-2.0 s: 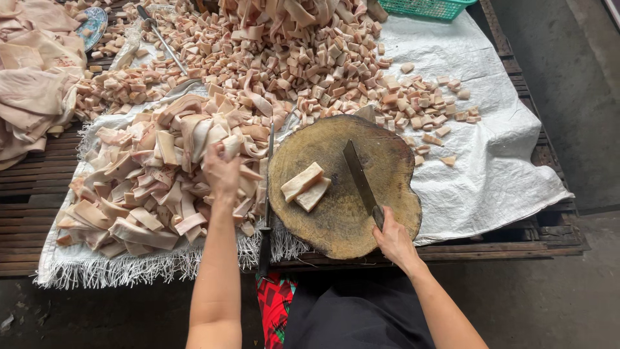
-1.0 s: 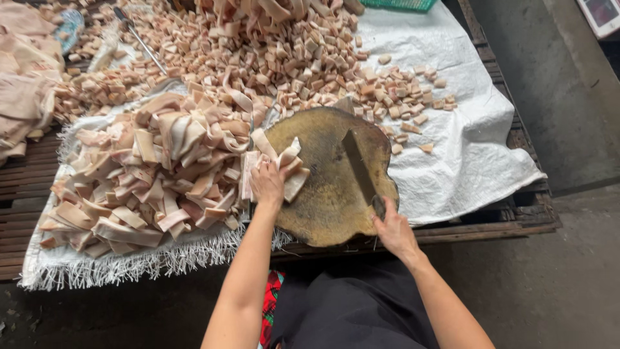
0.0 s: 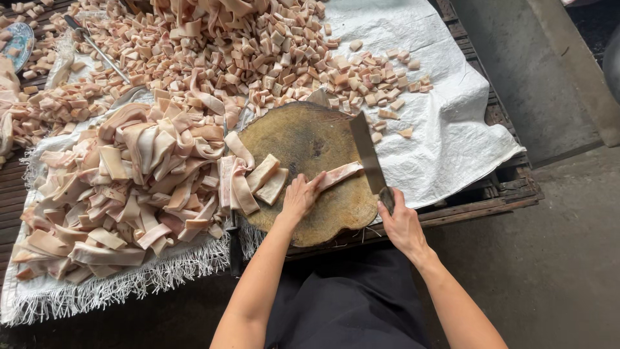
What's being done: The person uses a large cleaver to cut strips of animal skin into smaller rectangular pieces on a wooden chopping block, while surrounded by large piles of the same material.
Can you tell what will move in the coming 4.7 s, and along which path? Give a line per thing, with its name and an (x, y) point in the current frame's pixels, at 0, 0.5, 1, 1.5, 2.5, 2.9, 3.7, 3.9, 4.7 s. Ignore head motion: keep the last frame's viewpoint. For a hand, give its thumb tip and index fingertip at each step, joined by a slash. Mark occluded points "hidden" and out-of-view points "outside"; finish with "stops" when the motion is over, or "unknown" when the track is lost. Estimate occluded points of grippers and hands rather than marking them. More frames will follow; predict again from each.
large cleaver: (369, 158) (343, 153) (348, 125) (346, 157) (336, 158) (332, 163) (333, 166) (340, 154) (338, 157)
long pale skin strip: (336, 175) (333, 173) (328, 173) (323, 177) (323, 180) (314, 185) (327, 171) (320, 174) (319, 176)
left hand: (321, 189)/(323, 172) (309, 183)/(306, 178) (313, 180)/(310, 176) (311, 180)/(308, 177) (308, 185)/(305, 182) (303, 189)/(300, 186) (311, 176)/(307, 173) (313, 176)/(312, 171) (300, 173)/(297, 167)
right hand: (378, 201)/(389, 185) (358, 192)/(368, 179) (362, 181)/(372, 168) (363, 198)/(369, 188) (354, 201)/(362, 189) (353, 200)/(361, 190) (353, 202)/(361, 189) (357, 194)/(364, 187) (357, 201)/(365, 187)

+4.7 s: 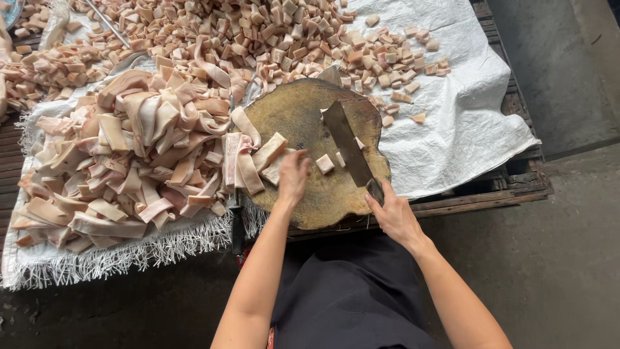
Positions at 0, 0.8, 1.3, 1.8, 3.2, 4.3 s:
large cleaver: (349, 147) (350, 162) (335, 145) (334, 159) (334, 131) (329, 195)
short yellowish skin strip: (274, 171) (320, 172) (327, 168) (330, 171) (325, 166) hidden
left hand: (307, 160)/(304, 153) (316, 180)/(312, 164) (314, 167)/(308, 166) (315, 169)/(315, 164) (316, 163)/(311, 154) (259, 177)/(233, 172)
right hand: (367, 195)/(375, 180) (370, 205)/(377, 187) (354, 198)/(363, 185) (356, 204)/(366, 185) (353, 187)/(361, 168) (359, 232)/(363, 209)

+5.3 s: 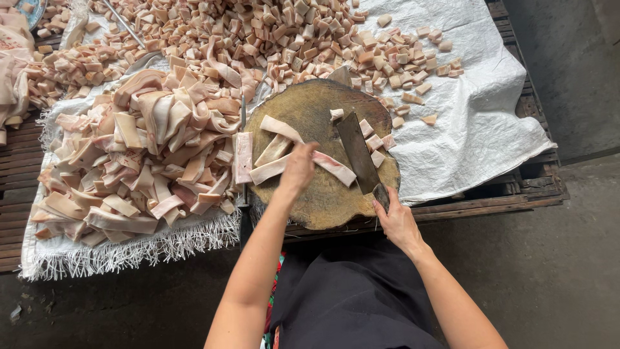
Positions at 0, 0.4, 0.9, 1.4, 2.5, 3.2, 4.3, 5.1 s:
large cleaver: (359, 156) (360, 158) (329, 191) (315, 175) (339, 190) (336, 183) (359, 171) (347, 181)
twisted pink skin strip: (308, 150) (307, 152) (307, 152) (307, 152) (334, 161) (332, 162) (332, 160) (324, 160)
left hand: (314, 155)/(318, 144) (298, 167)/(286, 149) (299, 178)/(285, 171) (278, 161)/(272, 170) (314, 172)/(308, 169) (307, 174)/(302, 172) (319, 154)/(316, 143) (313, 165)/(307, 166)
right hand: (375, 201)/(384, 188) (374, 204)/(382, 190) (352, 229)/(362, 207) (340, 213)/(347, 194) (361, 231)/(369, 212) (361, 222)/(368, 201) (379, 216)/(388, 198) (368, 221)/(376, 201)

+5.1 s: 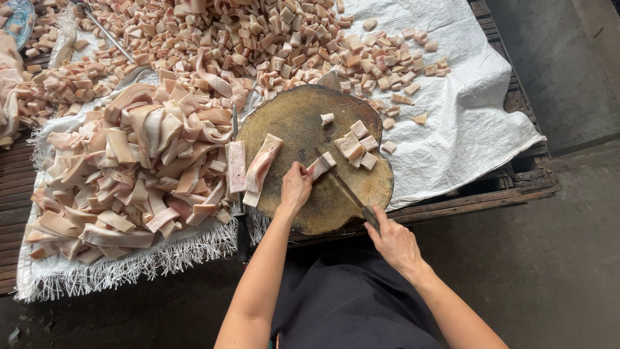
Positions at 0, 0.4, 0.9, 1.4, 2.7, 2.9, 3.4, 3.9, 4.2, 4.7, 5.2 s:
large cleaver: (345, 186) (347, 145) (340, 153) (337, 160) (339, 131) (331, 160) (335, 147) (326, 172) (306, 151) (377, 134) (374, 116)
twisted pink skin strip: (321, 166) (322, 164) (318, 169) (323, 170) (328, 172) (327, 174) (323, 177) (316, 179) (312, 178) (321, 161) hidden
left hand: (310, 171)/(304, 173) (313, 173)/(302, 173) (299, 173)/(295, 174) (303, 180)/(319, 168) (320, 176)/(317, 175) (317, 176)/(314, 176) (312, 179)/(313, 170) (309, 181)/(308, 174) (312, 182)/(312, 178) (335, 175)/(313, 157) (348, 139)/(331, 111)
right hand: (367, 225)/(374, 205) (369, 201)/(376, 181) (362, 194)/(369, 179) (357, 199)/(366, 186) (362, 197)/(371, 176) (350, 208)/(360, 189) (360, 205)/(367, 187) (350, 212)/(359, 199) (328, 191)/(337, 175) (386, 185)/(395, 174) (376, 165)/(383, 157)

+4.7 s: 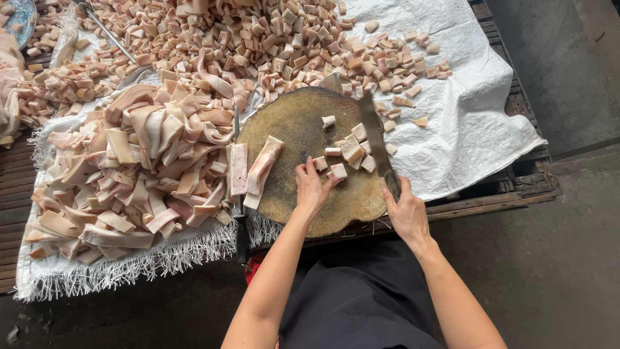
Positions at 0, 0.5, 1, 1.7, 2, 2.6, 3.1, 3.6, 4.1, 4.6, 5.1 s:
large cleaver: (376, 138) (373, 119) (339, 169) (356, 169) (343, 136) (343, 135) (346, 168) (337, 157) (343, 132) (332, 164) (338, 207)
left hand: (334, 178)/(311, 160) (347, 141)/(329, 114) (263, 182)/(251, 165) (320, 189)/(323, 169) (313, 187)/(308, 181) (313, 183)/(311, 178) (314, 185)/(310, 181) (315, 185)/(311, 183) (317, 179)/(316, 175) (315, 179)/(313, 176) (269, 179)/(255, 170)
right hand: (385, 189)/(394, 177) (374, 168)/(382, 160) (365, 211)/(370, 196) (374, 210)/(383, 195) (362, 203)/(369, 192) (366, 194)/(373, 179) (370, 211)/(373, 199) (356, 206)/(364, 193) (366, 196)/(373, 182) (357, 207)/(363, 198) (369, 243)/(376, 224)

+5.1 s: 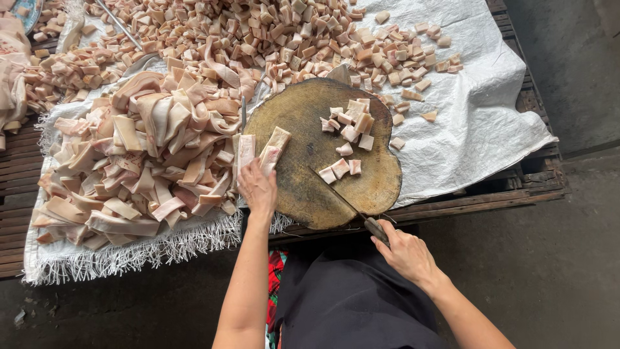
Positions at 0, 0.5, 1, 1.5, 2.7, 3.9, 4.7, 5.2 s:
large cleaver: (344, 201) (369, 161) (357, 150) (344, 162) (346, 127) (347, 152) (344, 148) (341, 186)
short cream skin strip: (277, 142) (277, 142) (277, 142) (277, 142) (277, 142) (277, 142) (277, 142) (269, 154)
long pinkish-white skin strip: (266, 165) (300, 168) (325, 173) (320, 177) (328, 170) (328, 169) (332, 167) hidden
left hand: (274, 171)/(260, 161) (302, 170)/(302, 170) (307, 179)/(304, 176) (303, 181)/(299, 177) (311, 174)/(310, 169) (318, 169)/(318, 165) (308, 173)/(307, 163) (281, 163)/(270, 161)
right hand: (374, 238)/(382, 219) (385, 204)/(396, 192) (378, 202)/(385, 189) (367, 205)/(376, 192) (371, 194)/(379, 177) (370, 202)/(376, 195) (365, 199)/(371, 199) (371, 225)/(378, 211)

